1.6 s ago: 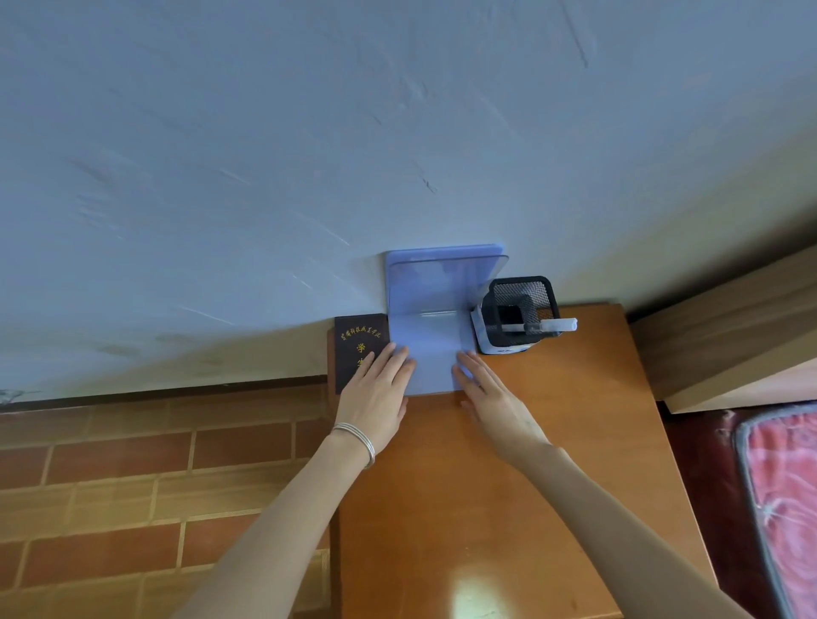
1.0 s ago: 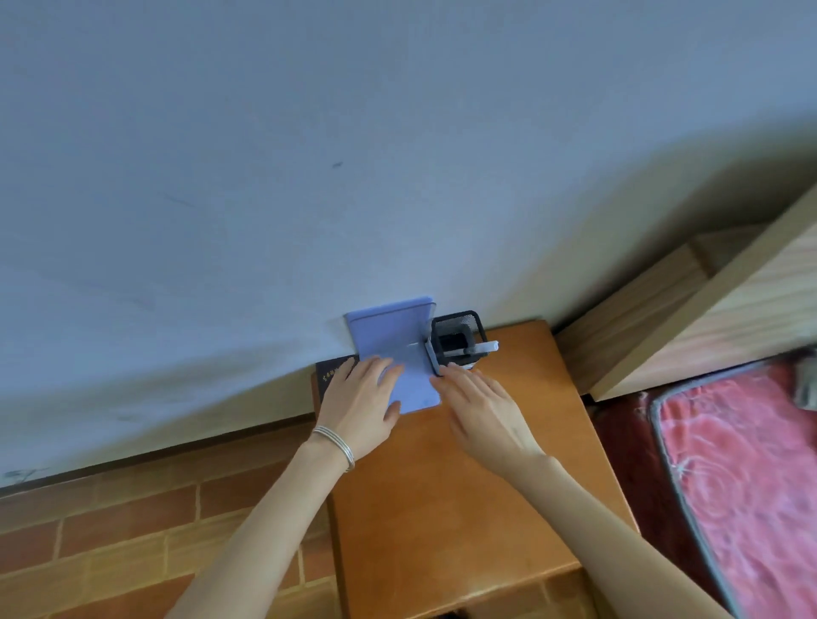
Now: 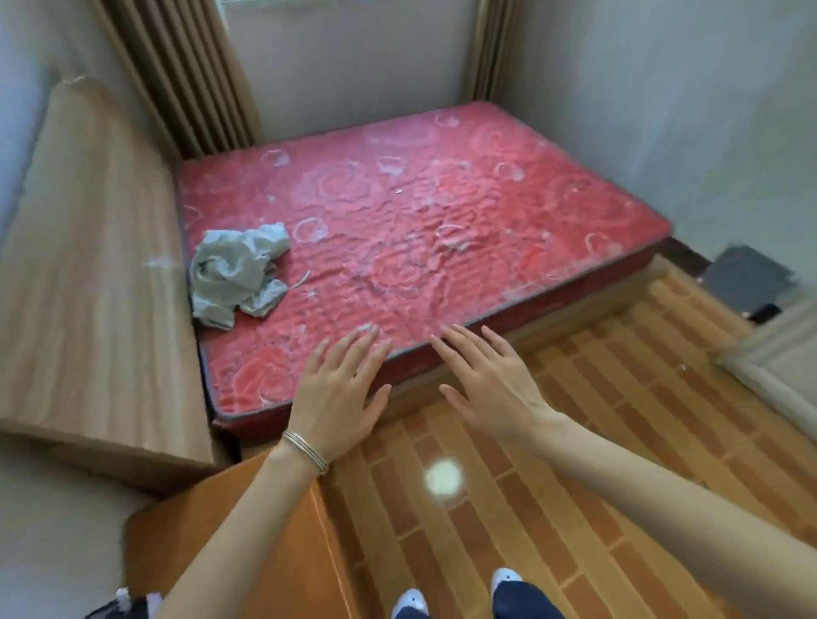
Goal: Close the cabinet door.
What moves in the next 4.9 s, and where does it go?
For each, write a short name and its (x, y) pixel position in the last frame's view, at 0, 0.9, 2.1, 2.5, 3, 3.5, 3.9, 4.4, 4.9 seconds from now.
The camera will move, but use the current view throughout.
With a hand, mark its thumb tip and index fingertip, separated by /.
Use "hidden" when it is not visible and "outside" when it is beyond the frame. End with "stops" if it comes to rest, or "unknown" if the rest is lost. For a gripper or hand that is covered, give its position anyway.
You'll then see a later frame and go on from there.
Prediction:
left hand: (387, 385)/(384, 346) outside outside outside outside outside outside outside outside
right hand: (442, 384)/(437, 339) outside outside outside outside outside outside outside outside

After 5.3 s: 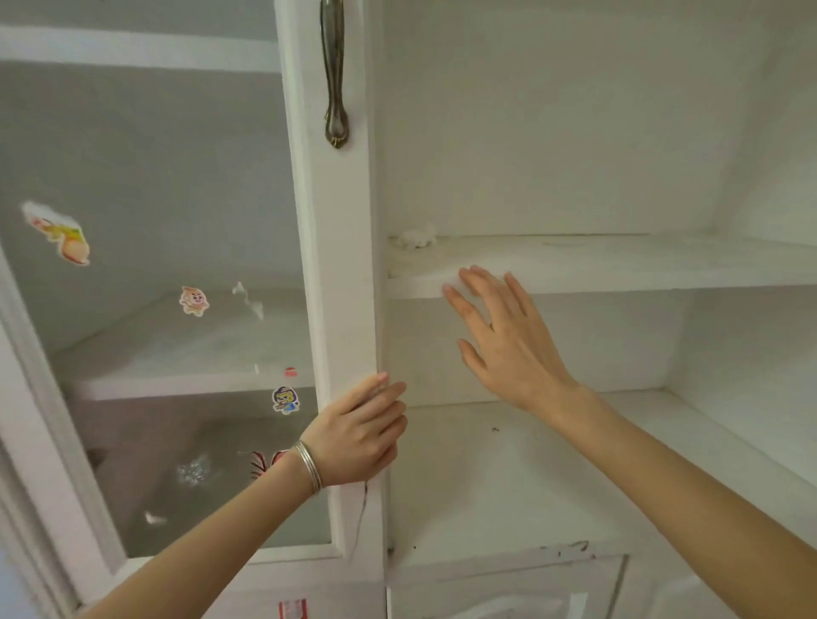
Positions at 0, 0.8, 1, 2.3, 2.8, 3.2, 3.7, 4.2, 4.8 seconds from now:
white glass cabinet door with butterfly and scattered stickers: (194, 268) (268, 265) (268, 265) hidden hidden hidden hidden hidden hidden
left hand: (392, 424)/(392, 413) (472, 442)/(464, 442) (607, 454)/(588, 450) outside outside outside outside outside outside
right hand: (467, 337)/(456, 282) (563, 355)/(544, 305) (720, 430)/(691, 377) outside outside outside outside outside outside

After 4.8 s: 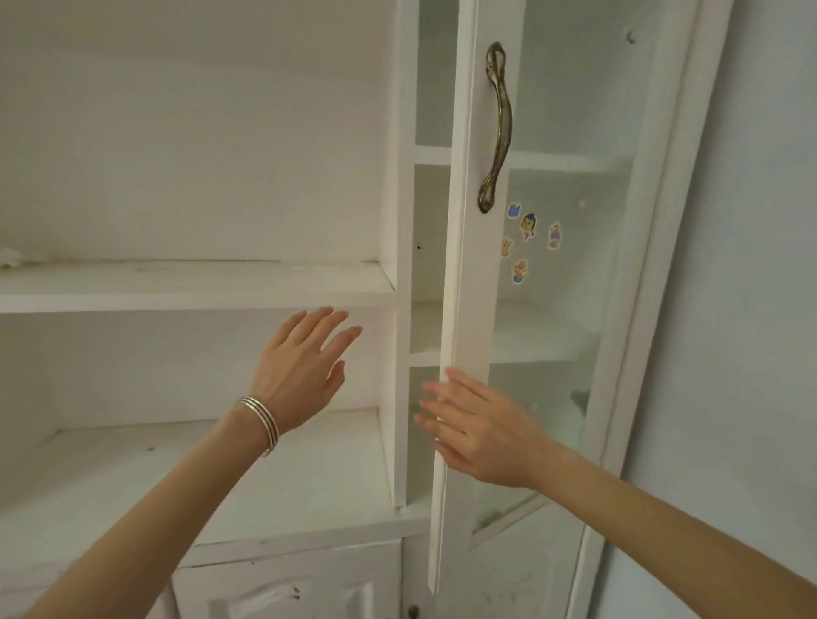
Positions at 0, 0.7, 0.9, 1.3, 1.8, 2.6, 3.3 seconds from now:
white glass cabinet door with clustered cartoon stickers: (551, 262) (540, 263) (535, 262) stops
left hand: (338, 360)/(347, 334) (336, 329)/(343, 284) (337, 329)/(343, 285) (341, 329)/(343, 285) (343, 328)/(342, 287) (349, 325)/(342, 291) (348, 323)/(343, 291)
right hand: (434, 429)/(426, 407) (392, 389)/(386, 372) (387, 379)/(383, 366) (386, 377)/(382, 363) (385, 382)/(371, 361) (388, 374)/(377, 355) (387, 369)/(382, 351)

